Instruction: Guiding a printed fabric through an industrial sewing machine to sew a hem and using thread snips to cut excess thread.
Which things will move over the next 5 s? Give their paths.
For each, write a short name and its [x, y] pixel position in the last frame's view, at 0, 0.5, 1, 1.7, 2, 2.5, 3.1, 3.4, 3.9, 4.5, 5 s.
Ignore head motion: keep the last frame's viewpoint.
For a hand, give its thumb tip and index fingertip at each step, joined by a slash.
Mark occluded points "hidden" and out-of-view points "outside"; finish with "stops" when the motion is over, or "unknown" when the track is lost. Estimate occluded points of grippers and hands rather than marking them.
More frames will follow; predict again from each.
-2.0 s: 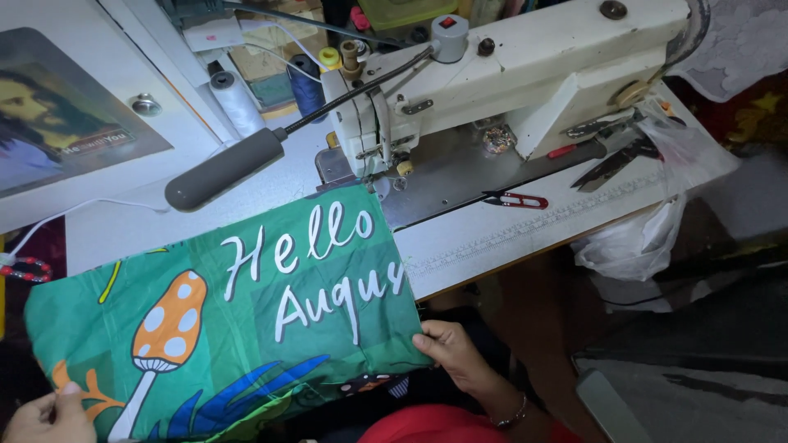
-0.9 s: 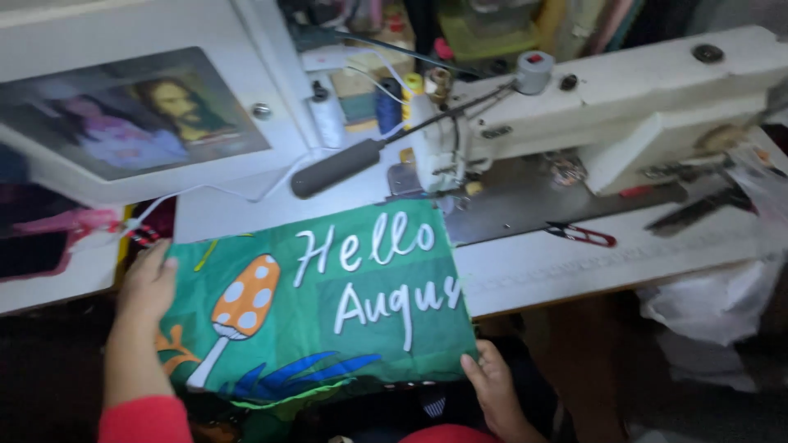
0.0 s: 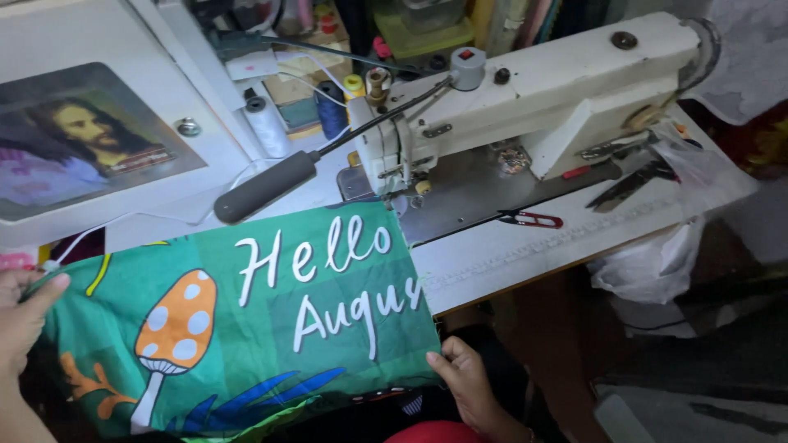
green printed fabric: [246, 322] [241, 318] [255, 314] [251, 322] [247, 315] [245, 313] [241, 302] [239, 295] [245, 288] [246, 304] [255, 310]
right hand: [430, 352]/[448, 365] [422, 355]/[444, 366] [419, 355]/[441, 367] [422, 338]/[417, 317] [418, 333]/[413, 313] [413, 315]/[410, 299] [404, 283]/[402, 262] [396, 270]/[394, 243] [387, 256]/[384, 223] [457, 350]/[460, 343] [429, 370]/[412, 358]

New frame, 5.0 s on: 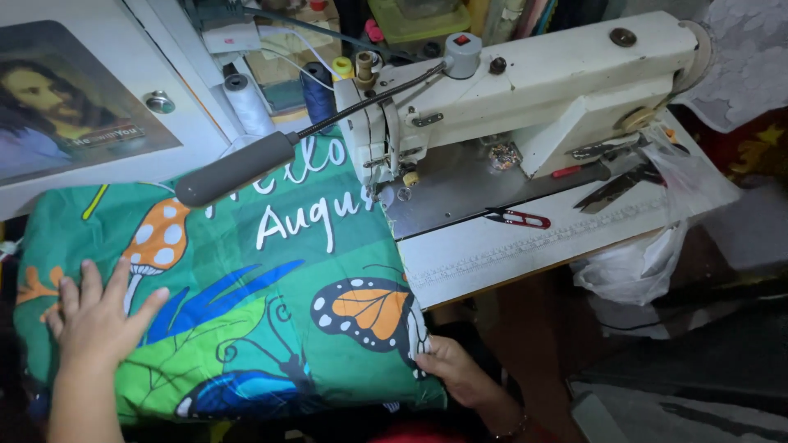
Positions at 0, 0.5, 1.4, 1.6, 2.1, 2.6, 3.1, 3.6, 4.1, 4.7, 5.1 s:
green printed fabric: [234, 293] [230, 286] [232, 283] [234, 286] [233, 285] [231, 285] [233, 279] [230, 280] [227, 279] [227, 272] [223, 263]
left hand: [164, 289]/[124, 258] [100, 286]/[56, 292] [37, 358]/[37, 363] [40, 352]/[38, 357] [119, 325]/[62, 332] [136, 311]/[94, 311] [396, 306]/[387, 270] [395, 313]/[397, 275] [394, 315]/[392, 276] [398, 312]/[393, 273] [396, 287]/[390, 252]
right hand: [412, 359]/[395, 347] [408, 353]/[408, 354] [412, 354]/[423, 364] [411, 356]/[425, 366] [402, 323]/[411, 340] [400, 331]/[417, 343] [402, 332]/[417, 341] [405, 335]/[412, 321] [408, 330]/[404, 306] [406, 311]/[403, 301] [408, 289]/[402, 276]

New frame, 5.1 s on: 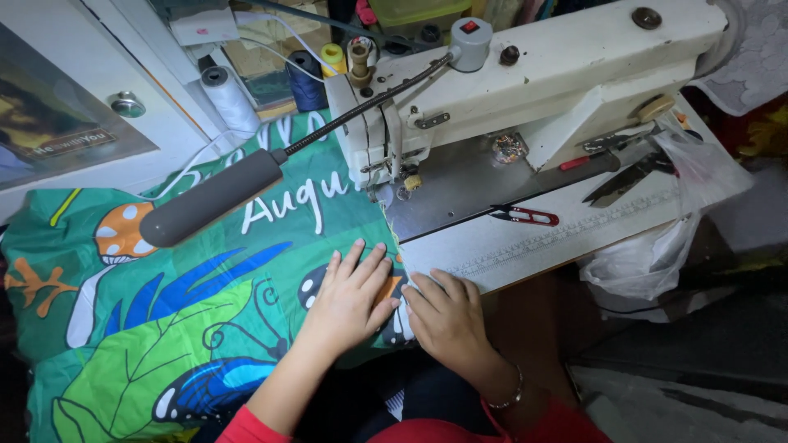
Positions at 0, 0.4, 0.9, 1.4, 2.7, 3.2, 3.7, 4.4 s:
green printed fabric: [207, 285] [202, 271] [206, 266] [204, 266] [222, 291] [217, 284] [219, 293] [214, 288]
left hand: [397, 300]/[389, 262] [384, 275]/[377, 235] [384, 269]/[376, 230] [376, 255]/[369, 213] [81, 429]/[48, 439] unknown
right hand: [411, 304]/[404, 291] [397, 276]/[392, 260] [398, 270]/[392, 253] [390, 255]/[386, 235] [453, 336]/[449, 311] [417, 384]/[420, 375] [432, 350]/[433, 341] [434, 342]/[436, 324]

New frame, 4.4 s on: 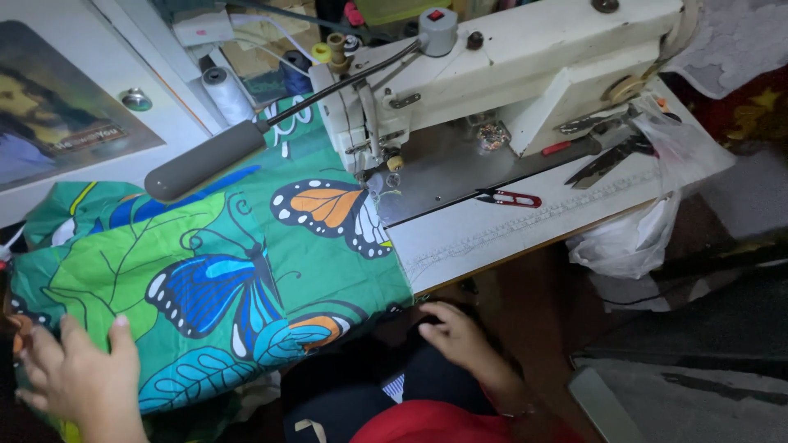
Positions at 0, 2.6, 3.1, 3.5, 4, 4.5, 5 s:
green printed fabric: [215, 273] [219, 273] [218, 275] [219, 273] [216, 267] [207, 263] [205, 258]
left hand: [118, 321]/[66, 319] [27, 383]/[34, 390] [398, 296]/[386, 269] [395, 303]/[388, 273] [386, 307]/[388, 272] [373, 274]/[373, 241] [369, 249]/[370, 216]
right hand: [424, 323]/[427, 308] [416, 331]/[425, 342] [415, 327]/[423, 334] [409, 320]/[397, 299] [409, 312]/[397, 297] [398, 282]/[392, 267] [395, 256]/[387, 240]

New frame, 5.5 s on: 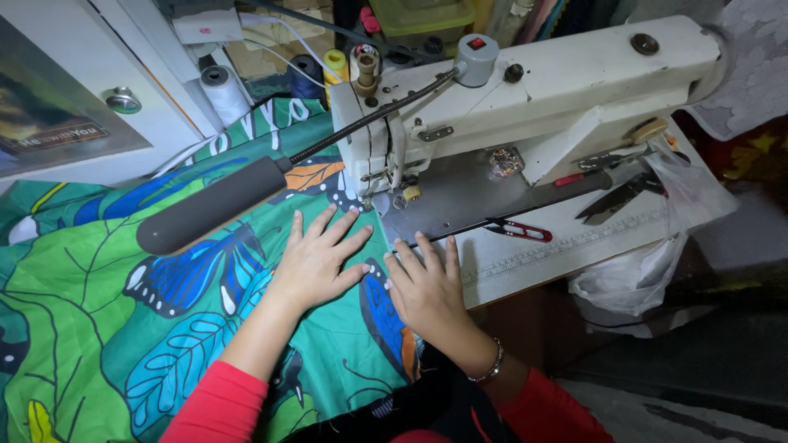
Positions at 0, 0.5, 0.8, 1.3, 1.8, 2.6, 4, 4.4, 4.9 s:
green printed fabric: [191, 277] [189, 276] [190, 275] [188, 292] [185, 276] [179, 298] [195, 289] stops
left hand: [368, 268]/[370, 230] [360, 247]/[360, 210] [356, 237]/[355, 201] [218, 339]/[172, 327] [154, 312]/[116, 273] [397, 360]/[387, 321] [387, 327]/[386, 325] [383, 325]/[388, 311] [385, 334]/[391, 320]
right hand: [393, 277]/[386, 256] [387, 257]/[380, 234] [384, 247]/[377, 225] [411, 263]/[399, 241] [433, 325]/[421, 302] [415, 344]/[403, 338] [393, 374]/[379, 349] [393, 374]/[379, 348] [421, 360]/[411, 350]

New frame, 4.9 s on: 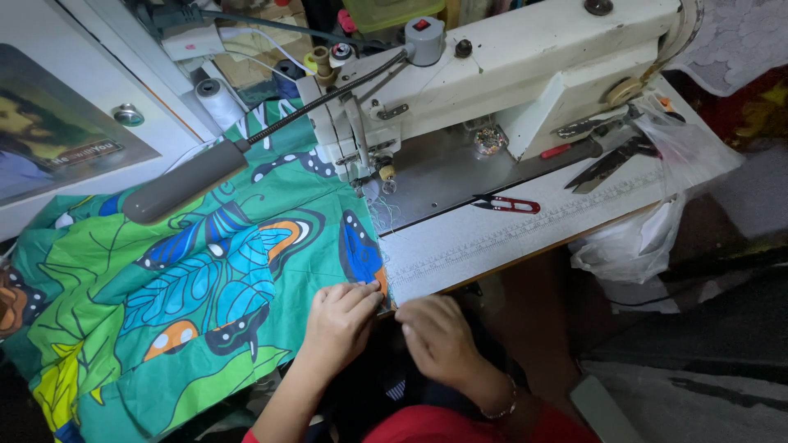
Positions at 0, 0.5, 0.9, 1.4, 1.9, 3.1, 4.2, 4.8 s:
green printed fabric: [195, 273] [192, 274] [189, 275] [188, 274] [184, 273] [176, 261] stops
left hand: [376, 308]/[381, 295] [376, 305]/[381, 293] [374, 305]/[383, 297] [375, 314]/[384, 299] [364, 320]/[383, 299] [357, 261]/[371, 246] [360, 253]/[369, 246] [357, 252]/[367, 242]
right hand: [406, 327]/[397, 319] [394, 305]/[387, 299] [398, 301]/[389, 303] [394, 310]/[388, 301] [394, 311]/[385, 301] [377, 259]/[373, 248] [395, 247]/[374, 242] [391, 251]/[371, 243]

